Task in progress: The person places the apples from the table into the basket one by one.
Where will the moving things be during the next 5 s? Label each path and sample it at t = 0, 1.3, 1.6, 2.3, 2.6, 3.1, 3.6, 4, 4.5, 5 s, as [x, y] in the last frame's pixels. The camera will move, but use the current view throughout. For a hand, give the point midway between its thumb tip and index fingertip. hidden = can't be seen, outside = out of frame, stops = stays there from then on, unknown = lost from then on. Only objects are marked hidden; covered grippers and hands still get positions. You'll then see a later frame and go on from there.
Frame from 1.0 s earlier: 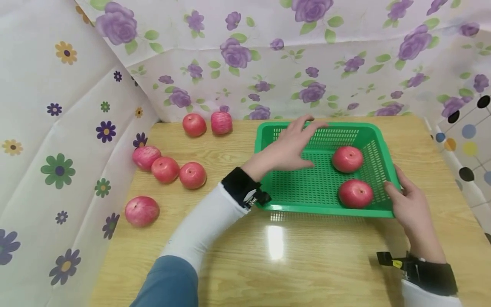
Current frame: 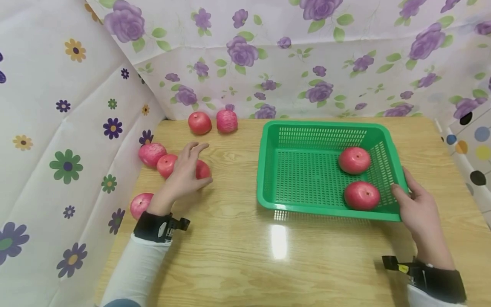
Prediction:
red apple: [199, 172] [199, 172] [199, 172] [199, 173] [198, 173] [199, 172] [198, 173] [198, 173] [202, 170] [211, 162]
left hand: [209, 162] [207, 170] [207, 172] [207, 172] [206, 172] [207, 172] [207, 172] [206, 172] [210, 169] [217, 160]

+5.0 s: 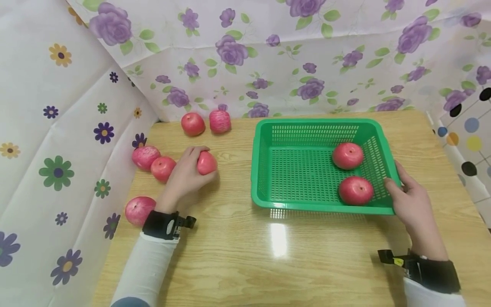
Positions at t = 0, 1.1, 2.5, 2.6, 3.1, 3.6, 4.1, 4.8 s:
red apple: [204, 163] [247, 149] [324, 163] [325, 165] [327, 171] [332, 172] stops
left hand: [211, 161] [254, 146] [324, 170] [325, 171] [328, 176] [334, 178] stops

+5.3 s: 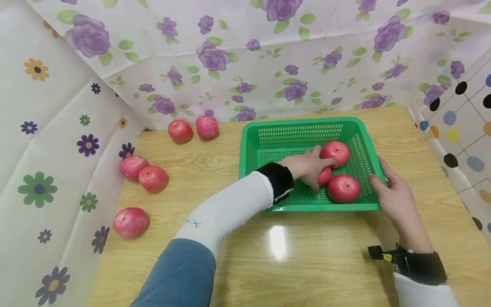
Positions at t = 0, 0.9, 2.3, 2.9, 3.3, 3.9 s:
left hand: [322, 179] [320, 165] [221, 111] [201, 122] [203, 121] [205, 120]

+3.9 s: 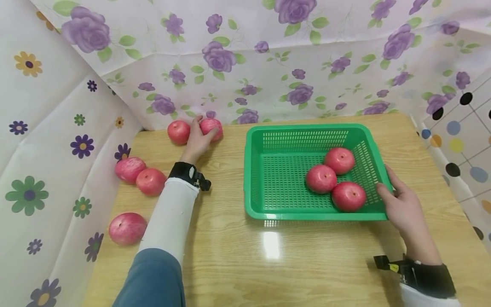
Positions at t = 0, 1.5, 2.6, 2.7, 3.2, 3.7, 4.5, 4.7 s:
striped pink-red apple: [211, 130] [212, 131] [221, 122] [226, 119] [264, 120] [299, 133] [307, 156] [309, 157]
left hand: [207, 122] [214, 126] [224, 114] [228, 114] [269, 119] [302, 136] [309, 160] [310, 161]

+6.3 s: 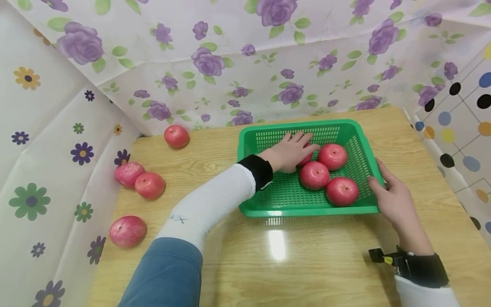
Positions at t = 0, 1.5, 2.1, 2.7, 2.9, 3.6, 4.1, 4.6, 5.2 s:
left hand: [303, 157] [296, 149] [288, 142] [244, 143] [219, 157] [165, 191] [141, 211] [144, 220] [140, 221]

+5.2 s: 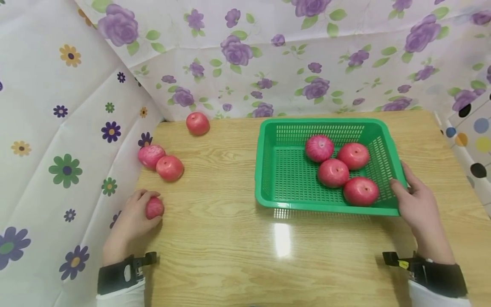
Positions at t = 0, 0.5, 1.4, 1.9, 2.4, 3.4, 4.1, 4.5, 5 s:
pink-red apple: [149, 208] [159, 202] [221, 176] [284, 175] [310, 182] [314, 189] stops
left hand: [160, 203] [171, 198] [233, 180] [291, 186] [316, 186] [323, 198] [322, 197] [319, 192] [319, 185]

